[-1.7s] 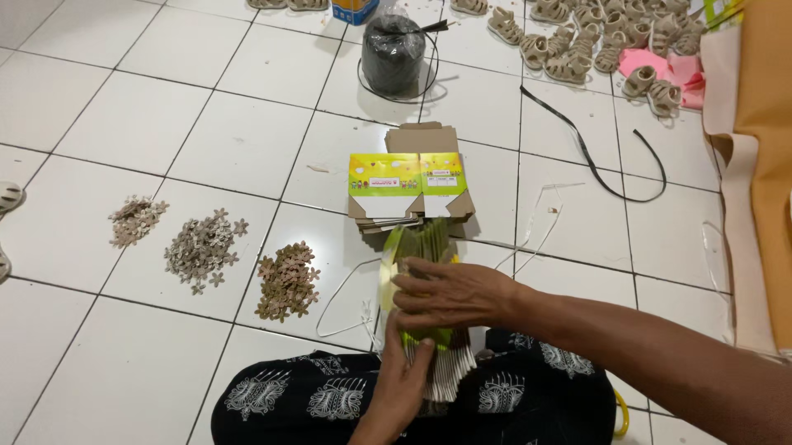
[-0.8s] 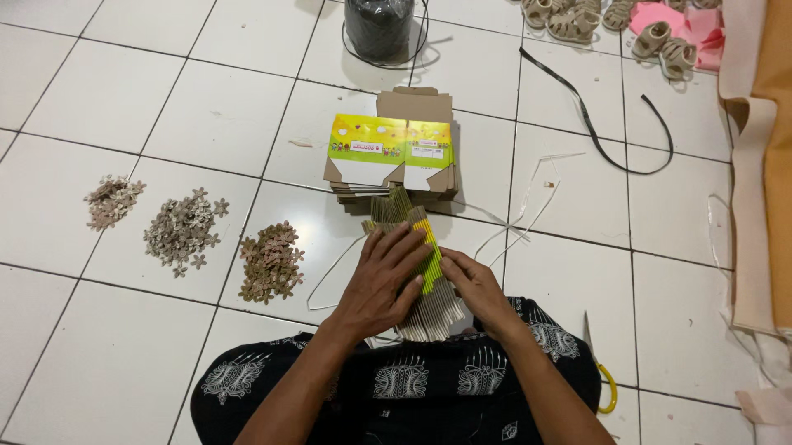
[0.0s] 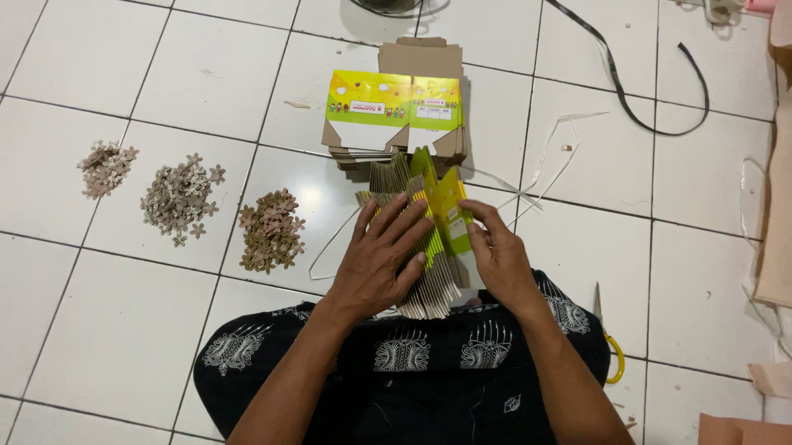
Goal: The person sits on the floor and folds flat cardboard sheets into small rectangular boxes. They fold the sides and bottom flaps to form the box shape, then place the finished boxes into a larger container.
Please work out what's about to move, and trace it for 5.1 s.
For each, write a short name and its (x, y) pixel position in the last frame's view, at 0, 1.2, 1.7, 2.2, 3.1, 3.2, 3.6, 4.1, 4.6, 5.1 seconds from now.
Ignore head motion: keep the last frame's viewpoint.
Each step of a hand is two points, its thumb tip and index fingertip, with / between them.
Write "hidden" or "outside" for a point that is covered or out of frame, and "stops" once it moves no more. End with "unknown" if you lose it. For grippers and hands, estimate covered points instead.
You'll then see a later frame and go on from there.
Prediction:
left hand: (422, 257)/(430, 216) (421, 253)/(423, 216) (414, 253)/(418, 214) (413, 247)/(414, 208) (416, 244)/(416, 205) (416, 243)/(415, 204) (416, 243)/(418, 205) (407, 237)/(414, 201) (409, 235)/(409, 202) (400, 241)/(413, 217)
right hand: (466, 227)/(460, 205) (444, 238)/(452, 216) (431, 246)/(446, 213) (450, 228)/(443, 211) (453, 224)/(451, 197) (459, 224)/(449, 206) (427, 240)/(446, 215) (453, 226)/(444, 209) (432, 235)/(444, 212) (426, 237)/(440, 220)

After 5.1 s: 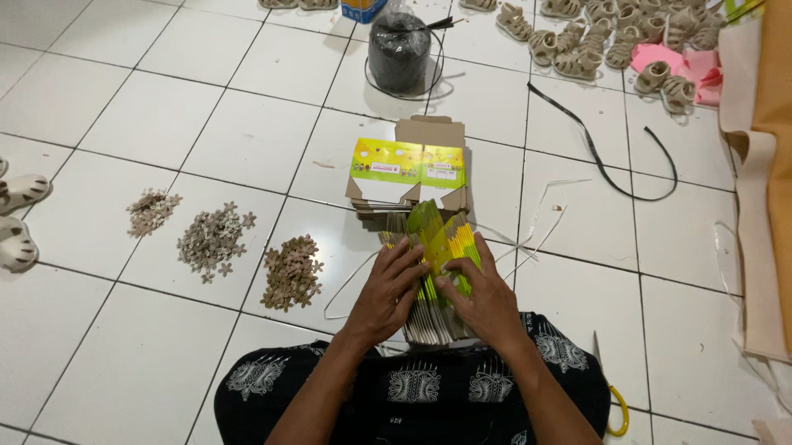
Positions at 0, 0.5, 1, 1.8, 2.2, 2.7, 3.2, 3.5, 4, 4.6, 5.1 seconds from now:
left hand: (416, 285)/(427, 265) (419, 284)/(427, 262) (413, 284)/(429, 262) (409, 290)/(424, 270) (410, 286)/(430, 264) (406, 283)/(419, 246) (407, 279)/(414, 237) (406, 280)/(414, 235) (406, 279)/(415, 235) (404, 279)/(414, 234) (396, 279)/(402, 232)
right hand: (439, 282)/(451, 269) (435, 286)/(450, 269) (438, 288)/(443, 275) (447, 283)/(442, 266) (432, 292)/(439, 271) (422, 296)/(434, 282) (425, 296)/(430, 286) (423, 295)/(431, 283) (414, 299)/(425, 277) (410, 294)/(427, 270) (426, 289)/(452, 246)

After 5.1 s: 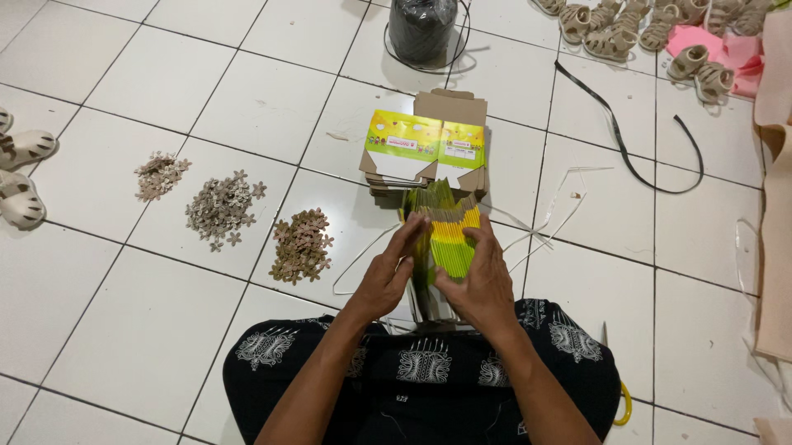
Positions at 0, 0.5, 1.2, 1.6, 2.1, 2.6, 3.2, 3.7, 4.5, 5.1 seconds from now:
bundle of flat yellow-green box blanks: (447, 250) (451, 241) (502, 268) (496, 267) (445, 259) (376, 263) (434, 143) (438, 131) stops
yellow-green cardboard box: hidden hidden hidden hidden hidden hidden hidden hidden (423, 237) (399, 253)
left hand: (410, 260)/(421, 212) (435, 281)/(424, 249) (421, 263)/(443, 273) (411, 269)/(440, 269) (386, 263)/(412, 257) (339, 256)/(354, 254) (369, 134)/(370, 138) (386, 135)/(370, 124) (401, 204)/(357, 175) (404, 253)/(377, 214)
right hand: (441, 272)/(470, 230) (434, 277)/(495, 216) (557, 287)/(595, 255) (552, 295)/(613, 243) (507, 263)/(491, 241) (442, 284)/(435, 268) (499, 128)/(477, 135) (483, 134)/(509, 117) (473, 241)/(472, 222) (424, 242)/(417, 236)

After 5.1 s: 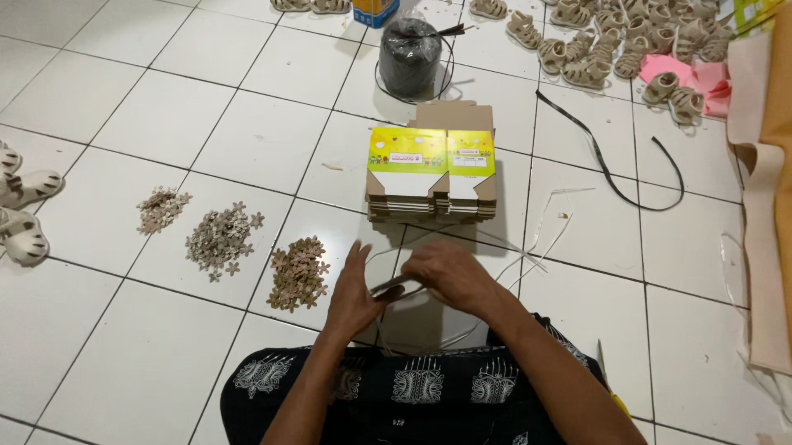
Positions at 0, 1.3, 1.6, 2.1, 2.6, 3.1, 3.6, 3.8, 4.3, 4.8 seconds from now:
yellow-green cardboard box: (396, 287) (405, 283) (407, 281) (387, 276) (386, 322) (388, 277) (404, 283) (393, 266) (400, 276) (412, 280)
left hand: (401, 286)/(374, 248) (388, 301)/(380, 284) (376, 301)/(374, 301) (330, 275)/(342, 268) (347, 283)/(365, 290) (318, 278)/(312, 258) (386, 267)/(333, 225) (411, 271)/(341, 242) (379, 285)/(381, 283) (379, 265)/(331, 231)
right hand: (420, 275)/(413, 269) (435, 286)/(439, 268) (444, 286)/(452, 270) (469, 288)/(456, 280) (474, 302)/(456, 269) (457, 322)/(450, 301) (457, 285)/(450, 288) (438, 289)/(434, 289) (440, 288)/(458, 243) (431, 266)/(433, 268)

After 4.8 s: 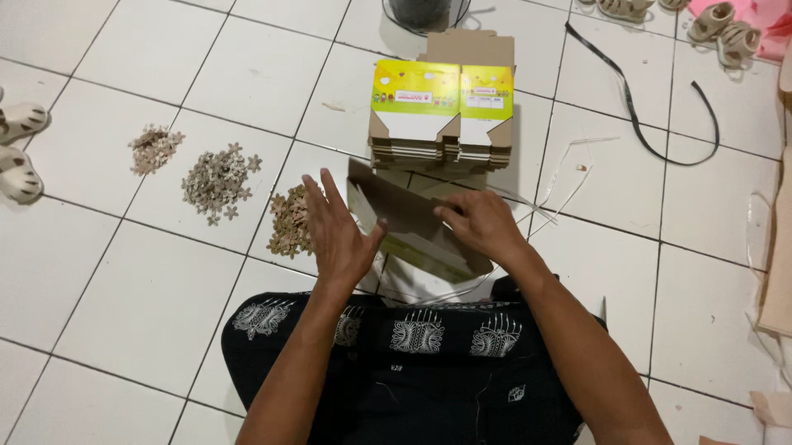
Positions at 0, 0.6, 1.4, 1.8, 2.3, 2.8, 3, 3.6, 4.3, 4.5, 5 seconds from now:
yellow-green cardboard box: (415, 229) (419, 231) (414, 230) (417, 232) (422, 234) (419, 233) (425, 235) (425, 237) (426, 225) (403, 229) (342, 257)
left hand: (381, 212)/(328, 173) (389, 245)/(381, 213) (416, 235)/(385, 189) (402, 241)/(379, 192) (412, 245)/(376, 194) (414, 238)/(380, 198) (422, 238)/(382, 197) (416, 245)/(381, 217) (422, 266)/(392, 213) (380, 244)/(364, 220) (309, 275)/(330, 247)
right hand: (436, 215)/(438, 218) (437, 211)/(434, 205) (433, 237)/(395, 218) (427, 238)/(395, 217) (424, 246)/(454, 209) (428, 247)/(455, 212) (430, 255)/(467, 205) (430, 244)/(458, 220) (469, 222)/(476, 223) (497, 236)/(458, 245) (449, 217)/(389, 233)

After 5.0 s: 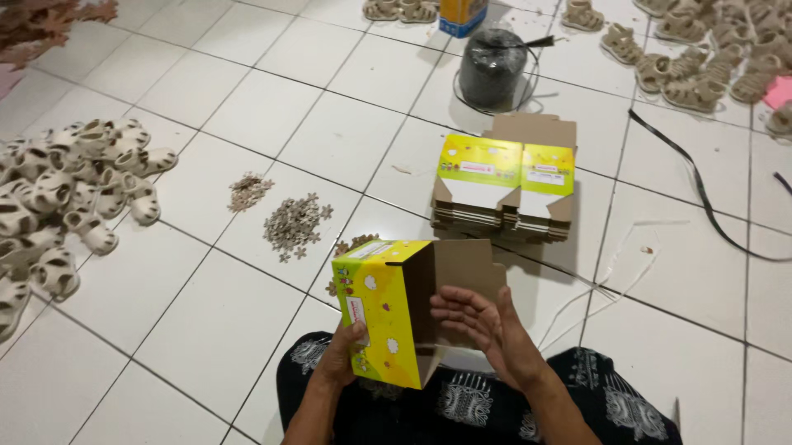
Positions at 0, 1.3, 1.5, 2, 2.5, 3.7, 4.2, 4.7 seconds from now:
yellow-green cardboard box: (398, 311) (144, 351) (154, 347) (166, 351) (194, 331) stops
yellow-green cardboard box: hidden hidden hidden hidden (501, 174) (444, 236) (410, 300) (470, 245)
left hand: (364, 324)/(385, 300) (123, 331)/(146, 351) (136, 343)/(117, 355) (213, 370)/(208, 363) (386, 239)/(376, 222) (433, 250)/(431, 255) (365, 262)/(381, 263) (383, 288)/(377, 284)
right hand: (505, 286)/(444, 295) (280, 344)/(230, 336) (287, 356)/(257, 338) (397, 303)/(395, 285) (553, 194)/(583, 189) (454, 281)/(492, 242) (491, 324)/(485, 284) (508, 284)/(499, 280)

